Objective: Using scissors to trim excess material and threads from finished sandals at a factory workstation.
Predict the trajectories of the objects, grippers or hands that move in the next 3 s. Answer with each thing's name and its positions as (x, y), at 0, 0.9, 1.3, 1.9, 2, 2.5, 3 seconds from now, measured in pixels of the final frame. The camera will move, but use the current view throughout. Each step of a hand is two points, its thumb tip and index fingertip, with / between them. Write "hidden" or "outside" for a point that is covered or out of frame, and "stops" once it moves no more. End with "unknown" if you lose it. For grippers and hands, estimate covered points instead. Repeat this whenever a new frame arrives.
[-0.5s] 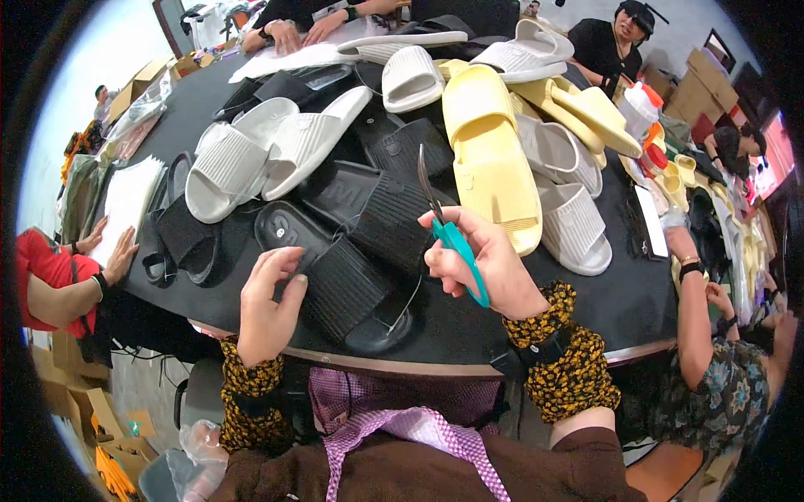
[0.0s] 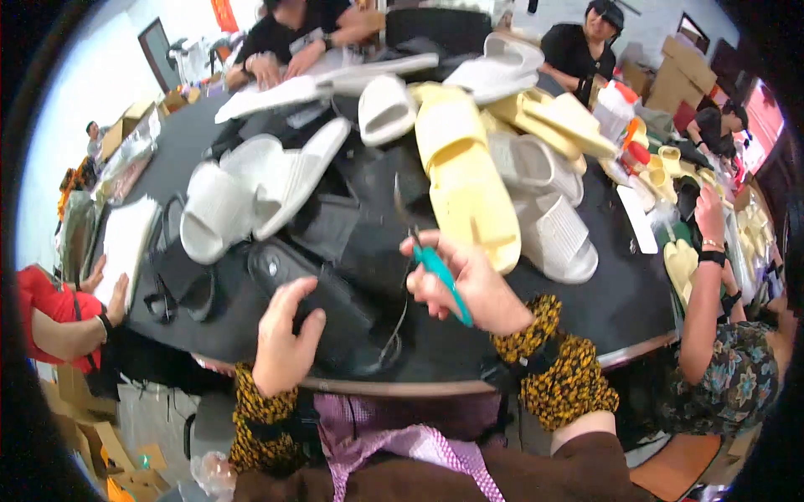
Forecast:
teal-handled scissors: (425, 255) (421, 263) (449, 239) (449, 240) (442, 245) (423, 259) (429, 263)
pair of black ribbed slide sandals: (339, 279) (355, 292) (368, 301) (286, 226) (288, 220) (315, 186) (338, 202)
left hand: (316, 313)/(310, 284) (360, 302)/(358, 277) (365, 327)/(361, 293) (299, 264)/(274, 231) (305, 253)/(278, 221) (336, 237)/(311, 198) (345, 262)/(334, 220)
right hand: (415, 281)/(406, 251) (409, 286)/(401, 254) (433, 262)/(423, 233) (434, 262)/(423, 237) (432, 262)/(419, 239) (418, 285)/(398, 256) (423, 282)/(405, 264)

